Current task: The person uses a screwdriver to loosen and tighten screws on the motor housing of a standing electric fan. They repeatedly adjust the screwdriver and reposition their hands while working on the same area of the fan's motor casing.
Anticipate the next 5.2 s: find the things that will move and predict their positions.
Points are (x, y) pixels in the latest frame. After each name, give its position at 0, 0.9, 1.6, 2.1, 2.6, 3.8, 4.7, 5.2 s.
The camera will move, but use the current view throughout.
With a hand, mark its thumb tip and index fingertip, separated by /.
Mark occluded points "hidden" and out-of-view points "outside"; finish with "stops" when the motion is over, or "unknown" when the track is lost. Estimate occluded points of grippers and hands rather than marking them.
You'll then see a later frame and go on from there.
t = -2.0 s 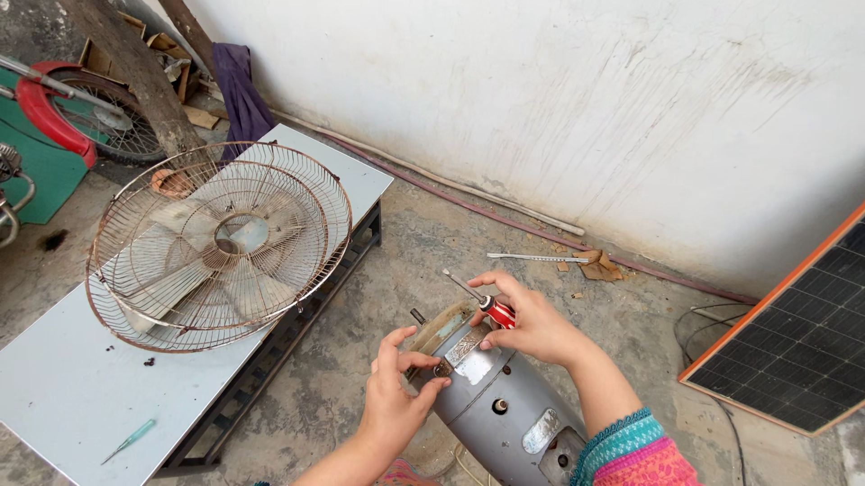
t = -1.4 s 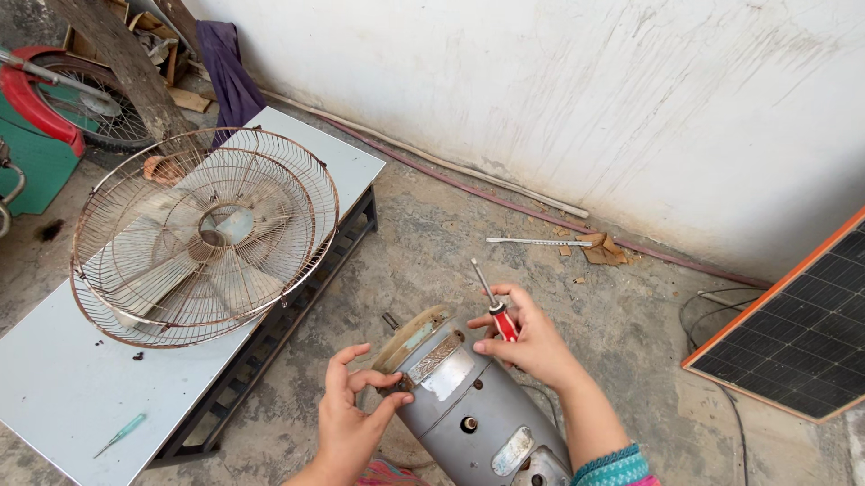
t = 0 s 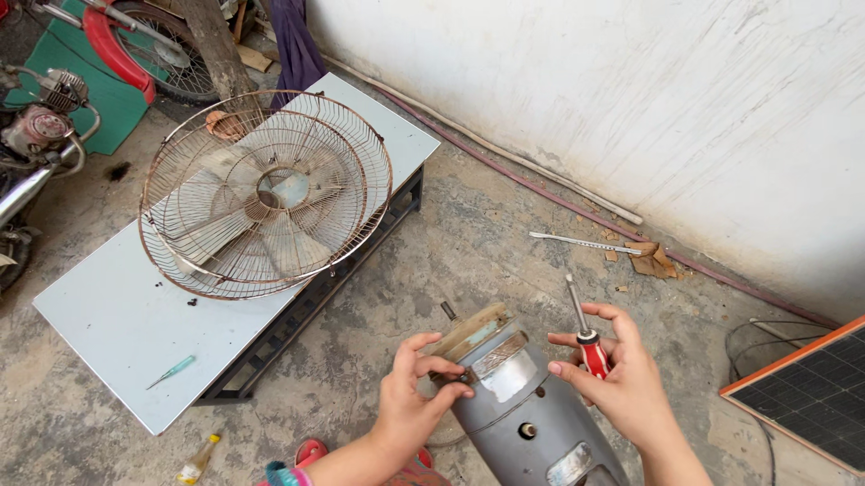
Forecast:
red flag-patterned screwdriver: (591, 347) (525, 345) (525, 343) (529, 347) (479, 385) (145, 291) (187, 251) (203, 250)
grey standing fan motor housing: (523, 413) (503, 420) (504, 419) (507, 420) (429, 369) stops
left hand: (463, 386)/(435, 337) (447, 386)/(426, 339) (446, 380)/(428, 336) (448, 382)/(428, 337) (374, 384)/(337, 344) (62, 339)/(18, 325) (180, 296)/(167, 281) (183, 286)/(178, 268)
right hand: (556, 367)/(583, 308) (499, 366)/(519, 313) (496, 364)/(518, 312) (498, 366)/(522, 314) (448, 409)/(477, 350) (127, 313)/(147, 275) (175, 261)/(192, 241) (192, 260)/(208, 243)

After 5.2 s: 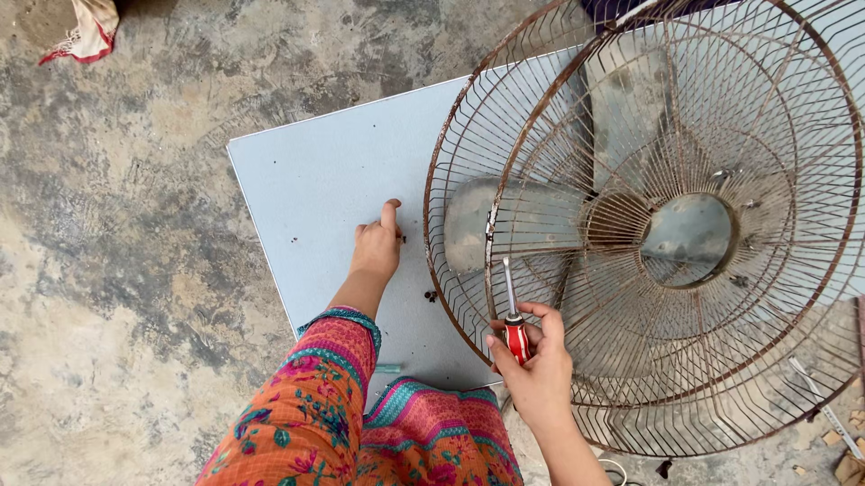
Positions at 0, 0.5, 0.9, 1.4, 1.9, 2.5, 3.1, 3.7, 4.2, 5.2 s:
red flag-patterned screwdriver: (515, 329) (533, 392) outside outside outside outside outside outside outside outside
small dark screw: (401, 238) (404, 337) outside outside outside outside outside outside outside outside
left hand: (393, 240)/(395, 205) (401, 339)/(370, 306) outside/(435, 475) outside outside outside outside outside outside outside
right hand: (491, 339)/(521, 307) (505, 408)/(539, 369) outside outside outside outside outside outside outside outside

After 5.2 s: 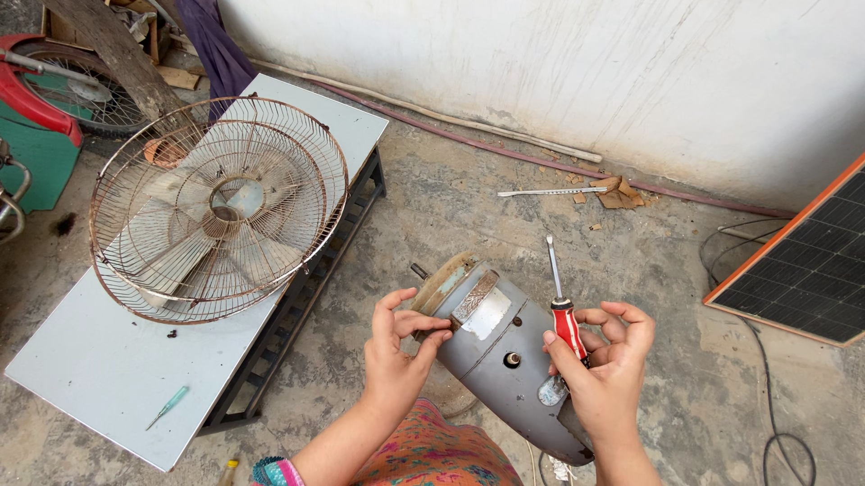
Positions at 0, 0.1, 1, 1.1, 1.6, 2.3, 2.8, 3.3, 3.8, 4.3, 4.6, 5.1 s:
red flag-patterned screwdriver: (564, 316) (564, 315) (564, 316) (563, 316) (560, 319) (526, 354) (487, 372) (444, 380) (447, 382) (438, 374) (427, 368) (421, 364)
small dark screw: (451, 328) (452, 326) (452, 324) (452, 324) (452, 320) (448, 319) (436, 313) (427, 317) (424, 312) stops
left hand: (441, 331)/(412, 291) (443, 331)/(411, 292) (440, 328)/(411, 287) (440, 327)/(412, 287) (439, 326)/(411, 287) (437, 325)/(409, 277) (428, 318)/(403, 270) (421, 320)/(395, 271) (413, 314)/(395, 266) stops
right hand: (551, 337)/(607, 307) (552, 337)/(607, 307) (551, 338)/(608, 306) (552, 337)/(607, 307) (548, 341)/(605, 308) (535, 381)/(587, 337) (494, 403)/(559, 376) (441, 405)/(506, 391) (443, 412)/(505, 402) (435, 401)/(492, 391) (425, 391)/(480, 376) (418, 388)/(466, 368)

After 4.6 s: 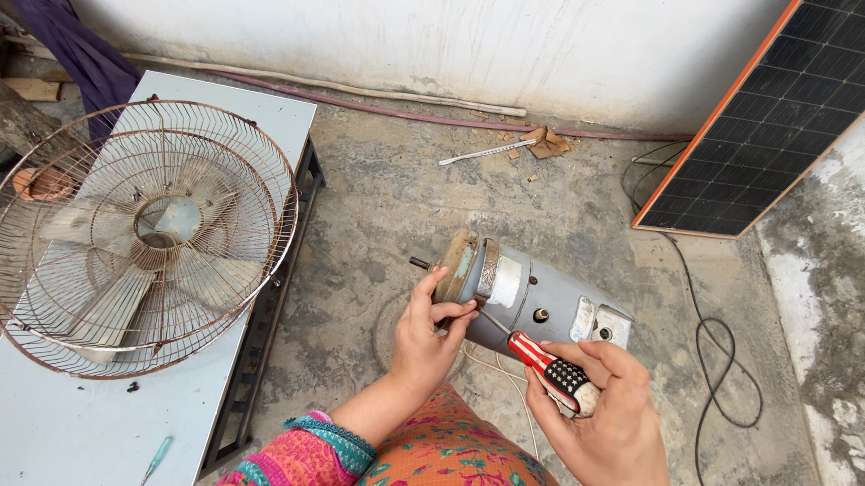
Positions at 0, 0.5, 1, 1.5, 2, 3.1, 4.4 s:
red flag-patterned screwdriver: (531, 355) (525, 353) (511, 356) (507, 350) (503, 348) (509, 339) hidden
grey standing fan motor housing: (535, 308) (535, 308) (535, 308) (535, 308) (542, 305) (544, 300) (537, 288)
left hand: (468, 313)/(442, 269) (468, 314)/(444, 268) (468, 316)/(445, 269) (468, 316)/(448, 273) (474, 320)/(446, 275) (489, 337)/(498, 250) (487, 331)/(508, 247)
right hand: (532, 379)/(595, 346) (524, 378)/(582, 342) (516, 393)/(544, 344) (503, 391)/(522, 336) (510, 391)/(518, 341) (558, 393)/(514, 342) (516, 368)/(514, 320)

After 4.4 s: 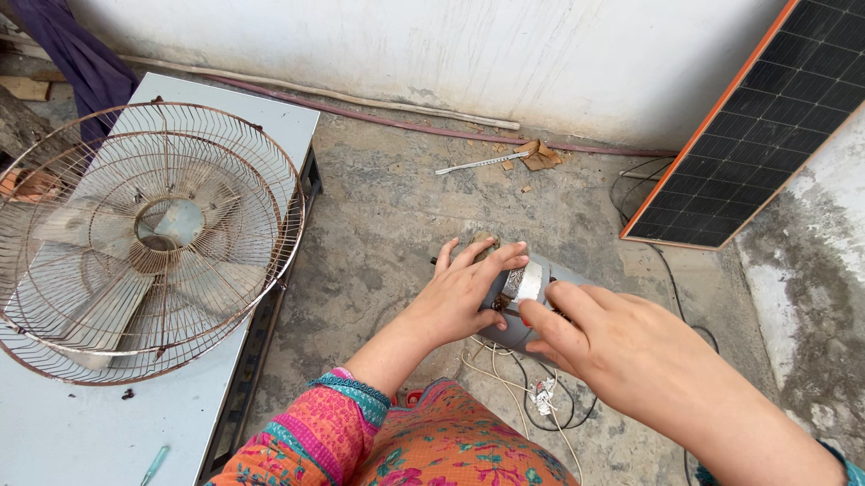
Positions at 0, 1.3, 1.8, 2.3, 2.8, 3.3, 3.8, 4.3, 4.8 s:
right hand: (537, 359)/(535, 312) (586, 376)/(554, 340) (587, 377)/(555, 341) (588, 373)/(554, 339) (588, 372)/(554, 340) (588, 374)/(554, 339) (588, 373)/(558, 340) (587, 369)/(559, 338) (577, 375)/(536, 342)

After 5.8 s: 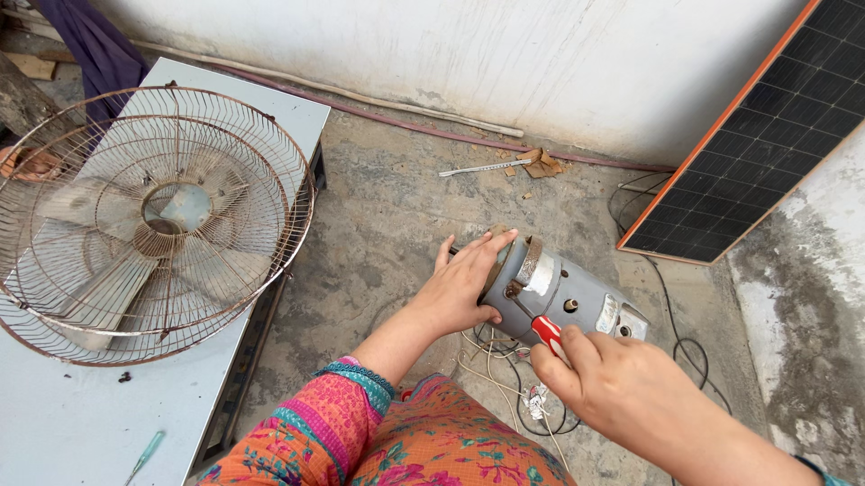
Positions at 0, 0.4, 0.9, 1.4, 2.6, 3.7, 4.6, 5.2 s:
red flag-patterned screwdriver: (546, 331) (532, 342) (602, 358) (602, 353) (596, 369) (593, 371) (580, 378) (568, 378)
grey standing fan motor housing: (560, 300) (564, 302) (568, 311) (565, 303) (575, 295) (577, 297) (572, 299) (568, 303)
small dark screw: (511, 292) (515, 301) (515, 301) (515, 301) (515, 301) (521, 313) stops
left hand: (496, 324)/(513, 234) (496, 330)/(510, 228) (491, 329)/(499, 237) (491, 330)/(499, 245) (521, 349)/(538, 254) (521, 347)/(535, 249) stops
right hand: (573, 380)/(542, 343) (561, 391)/(521, 357) (615, 396)/(654, 360) (642, 371)/(693, 365) (606, 386)/(689, 379) (598, 391)/(675, 380) (574, 407)/(618, 395) (603, 442)/(582, 406)

